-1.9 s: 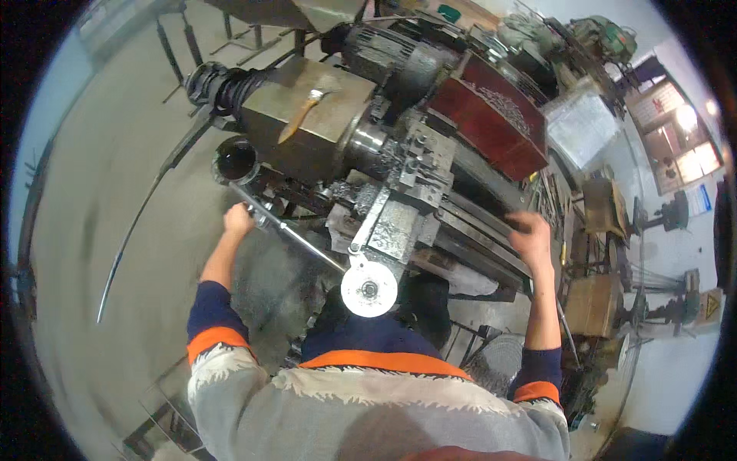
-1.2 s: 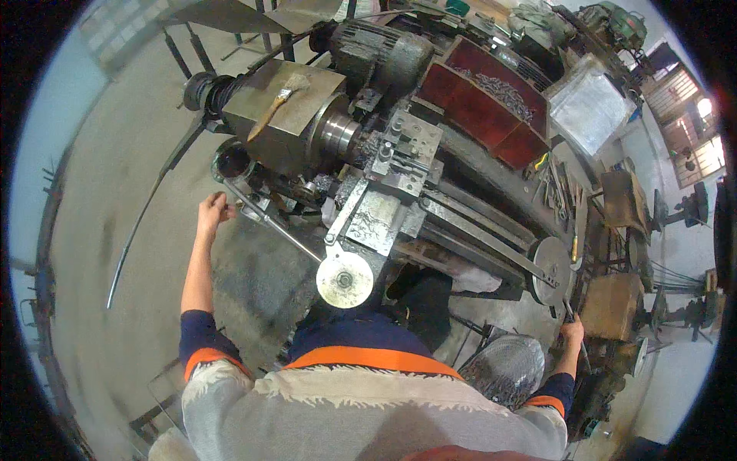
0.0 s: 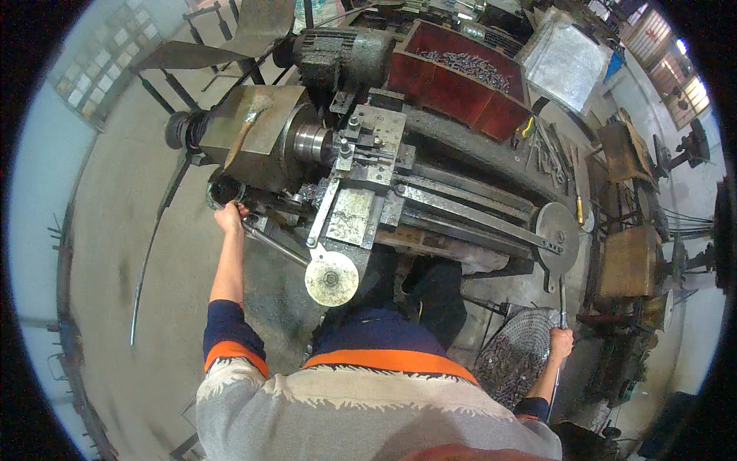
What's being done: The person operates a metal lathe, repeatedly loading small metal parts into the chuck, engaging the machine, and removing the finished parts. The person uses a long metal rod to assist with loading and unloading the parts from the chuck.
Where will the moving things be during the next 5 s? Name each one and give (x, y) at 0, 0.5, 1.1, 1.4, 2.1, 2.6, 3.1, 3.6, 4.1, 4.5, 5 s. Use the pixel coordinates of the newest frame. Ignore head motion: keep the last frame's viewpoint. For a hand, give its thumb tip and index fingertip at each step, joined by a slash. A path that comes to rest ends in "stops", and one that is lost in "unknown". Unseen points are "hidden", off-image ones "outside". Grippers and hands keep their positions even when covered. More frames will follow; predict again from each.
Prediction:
long metal chuck clamping lever: (159, 221) (159, 221) (159, 221) (159, 221) (159, 221) (159, 221) (159, 221) (159, 221) (164, 243) (181, 248) (157, 245)
chrome cross-slide lever with pale disc: (272, 242) (259, 238) (255, 292) stops
steel carriage feed lever with grey disc: (562, 340) (587, 316) (565, 335) (561, 336) (592, 306) stops
lathe carriage with tool block: (371, 148) (365, 148) (363, 163) (364, 160) (368, 157) (342, 154) stops
small cylindrical metal part: hidden hidden hidden hidden hidden hidden hidden hidden hidden (334, 143) (286, 153)
left hand: (233, 200)/(236, 203) (221, 204)/(221, 208) (203, 291)/(202, 290) (202, 280)/(201, 279) (204, 293)/(205, 296) (232, 239)/(223, 232) (256, 227)/(252, 225) (197, 213)/(193, 207) (153, 262)/(160, 276) (183, 272)/(186, 288) (262, 156)/(283, 169)
right hand: (558, 331)/(562, 333) (581, 308)/(586, 313) (561, 328)/(567, 337) (558, 333)/(562, 339) (588, 304)/(592, 308) (560, 312)/(580, 303) (552, 306)/(557, 300) (452, 154)/(441, 134) (327, 144)/(335, 137) (333, 141)/(341, 136) (316, 179)/(294, 163)

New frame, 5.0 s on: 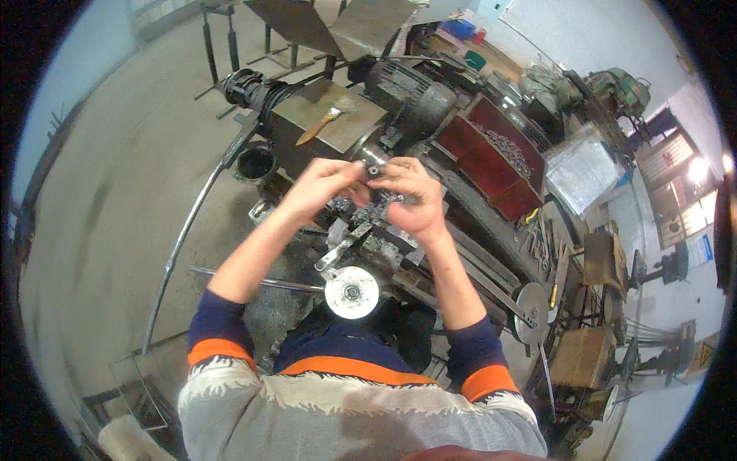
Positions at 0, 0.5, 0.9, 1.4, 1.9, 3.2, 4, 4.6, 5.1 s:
long metal chuck clamping lever: (198, 202) (198, 202) (198, 202) (206, 189) (174, 163) (195, 161) stops
steel carriage feed lever with grey disc: (548, 375) (548, 375) (548, 375) (548, 375) (548, 375) (548, 375) (520, 393) (513, 393) (532, 385)
small cylindrical metal part: (374, 171) (390, 200) (388, 177) (385, 179) (385, 177) hidden hidden hidden hidden
left hand: (353, 163)/(361, 182) (390, 198)/(377, 205) (204, 199)/(194, 187) (193, 233)/(181, 230) (147, 194)/(146, 192) (235, 219)/(233, 209) (205, 240)/(204, 241) (206, 228)/(205, 228) (202, 233)/(204, 235)
right hand: (390, 205)/(379, 183) (404, 217)/(395, 205) (393, 181)/(395, 177) (391, 180)/(393, 176) (387, 179)/(389, 175) (541, 348)/(548, 340) (514, 391)/(518, 394) (506, 391)/(510, 394) (527, 380)/(531, 385)

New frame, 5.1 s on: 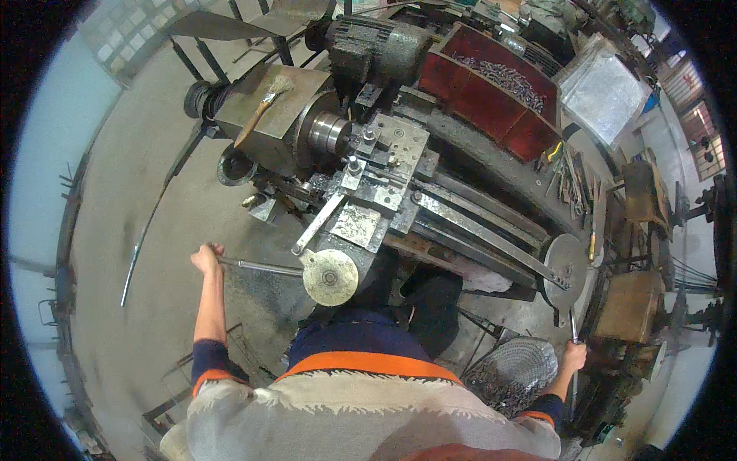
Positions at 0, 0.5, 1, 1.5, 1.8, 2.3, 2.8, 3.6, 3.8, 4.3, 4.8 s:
long metal chuck clamping lever: (161, 194) (161, 194) (161, 194) (161, 194) (161, 194) (161, 194) (161, 194) (191, 205) stops
chrome cross-slide lever with pale disc: (256, 266) (270, 227) (271, 231) (275, 228) (263, 223) stops
steel carriage feed lever with grey disc: (575, 352) (561, 361) (566, 356) (590, 338) stops
lathe carriage with tool block: (385, 163) (394, 147) (387, 147) (392, 151) stops
small cylindrical metal part: hidden hidden hidden hidden hidden hidden hidden hidden (347, 168) (393, 228) (393, 231)
left hand: (206, 243)/(208, 244) (238, 179)/(237, 178) (238, 181)/(241, 181) (246, 180)/(247, 180) (233, 196)/(228, 194) (269, 202)/(263, 205) (247, 209)/(243, 203) (197, 232)/(184, 234) (203, 220)/(196, 209) (388, 239)/(401, 227) (388, 239)/(399, 226)
right hand: (571, 343)/(576, 348) (559, 352)/(562, 356) (564, 346)/(567, 353) (583, 329)/(597, 326) (545, 342)/(564, 337) (535, 331)/(543, 323) (469, 190)/(466, 162) (352, 152)/(355, 140) (362, 190)/(349, 165) (400, 275)/(395, 239) (400, 279)/(392, 245)

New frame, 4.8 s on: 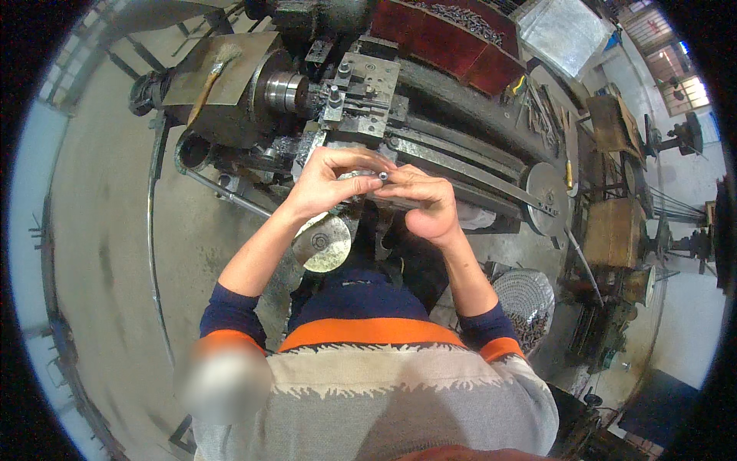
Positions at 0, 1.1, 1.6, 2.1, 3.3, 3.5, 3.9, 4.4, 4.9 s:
small cylindrical metal part: (382, 176) (413, 150) hidden hidden hidden hidden hidden hidden hidden
small cylindrical metal part: hidden hidden hidden hidden (487, 293) (502, 286) (453, 214) (395, 195) (328, 151)
left hand: (378, 186)/(387, 170) (342, 188)/(355, 176) (280, 178)/(285, 163) (256, 175)/(256, 163) (257, 176)/(252, 165) (264, 193)/(265, 178) (410, 206)/(406, 191) (397, 197)/(376, 203) (312, 165)/(303, 158)
right hand: (401, 225)/(382, 191) (434, 178)/(414, 156) (502, 76)/(495, 50) (548, 299)/(552, 296) (476, 309)/(480, 299) (490, 304)/(497, 288) (455, 256)/(448, 223) (414, 232)/(397, 207) (359, 175)/(336, 163)

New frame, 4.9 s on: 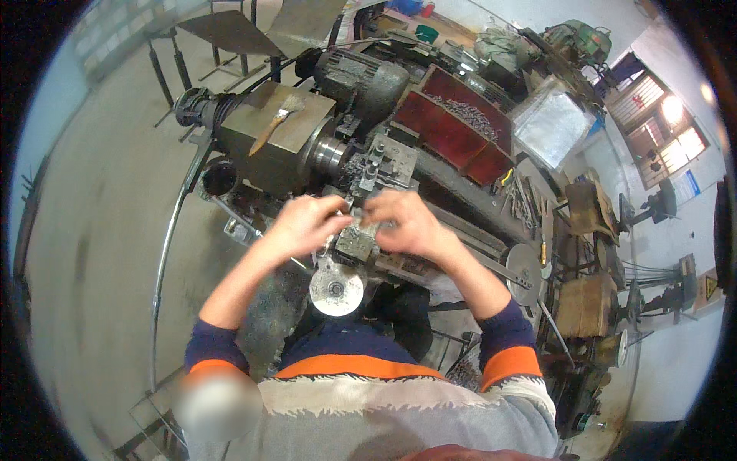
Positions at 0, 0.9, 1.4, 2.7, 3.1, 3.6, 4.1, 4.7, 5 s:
long metal chuck clamping lever: (170, 230) (173, 223) (131, 203) (149, 196) stops
chrome cross-slide lever with pale disc: (258, 235) (258, 235) (258, 235) (258, 235) (258, 235) (264, 244) (266, 245) (261, 240) (246, 261)
steel carriage feed lever with grey disc: (557, 333) (557, 333) (557, 333) (557, 333) (553, 329) (531, 350) (523, 365) (534, 358) (547, 349)
small cylindrical metal part: (363, 212) (347, 168) (357, 164) hidden hidden hidden hidden hidden hidden
left hand: (349, 220)/(340, 213) (171, 270)/(161, 269) (114, 228)/(114, 229) (226, 228)/(227, 223) (212, 221)/(210, 218) (221, 193)/(220, 197) (227, 196)/(226, 197) (221, 193)/(220, 198) (191, 230)/(187, 229)
right hand: (383, 236)/(367, 223) (353, 172)/(356, 167) (362, 171)/(363, 167) (518, 293)/(520, 280) (544, 323)/(549, 319) (524, 344)/(530, 338) (520, 358)/(523, 361) (528, 349)/(534, 354) (539, 338)/(543, 343)

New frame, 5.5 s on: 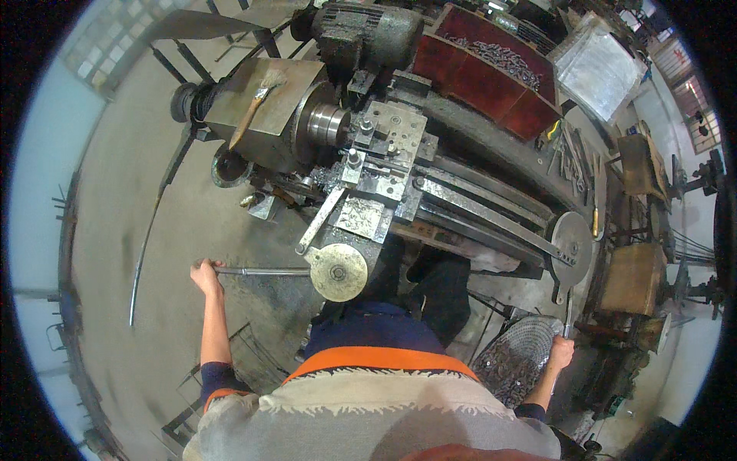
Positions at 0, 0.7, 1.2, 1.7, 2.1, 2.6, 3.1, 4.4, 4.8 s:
long metal chuck clamping lever: (158, 202) (158, 202) (158, 202) (158, 202) (158, 202) (163, 194) (185, 206) (167, 220) (167, 220)
steel carriage feed lever with grey disc: (564, 348) (581, 328) (601, 321) (598, 327) stops
small cylindrical metal part: hidden hidden hidden hidden hidden hidden (343, 122) (325, 156) (357, 126)
left hand: (207, 260)/(205, 258) (206, 260)/(205, 262) (217, 238)/(215, 238) (268, 203)/(265, 208) (263, 206)/(258, 200) (149, 230)/(148, 238) (196, 236)/(186, 244) (320, 155)/(322, 165) (182, 216)/(173, 205)
right hand: (561, 337)/(563, 345) (576, 315)/(585, 311) (587, 307)/(605, 298) (545, 324)/(550, 319) (569, 245)/(572, 231) (348, 131)/(349, 126) (353, 128)/(350, 120) (343, 180)/(327, 169) (365, 131)/(363, 125)

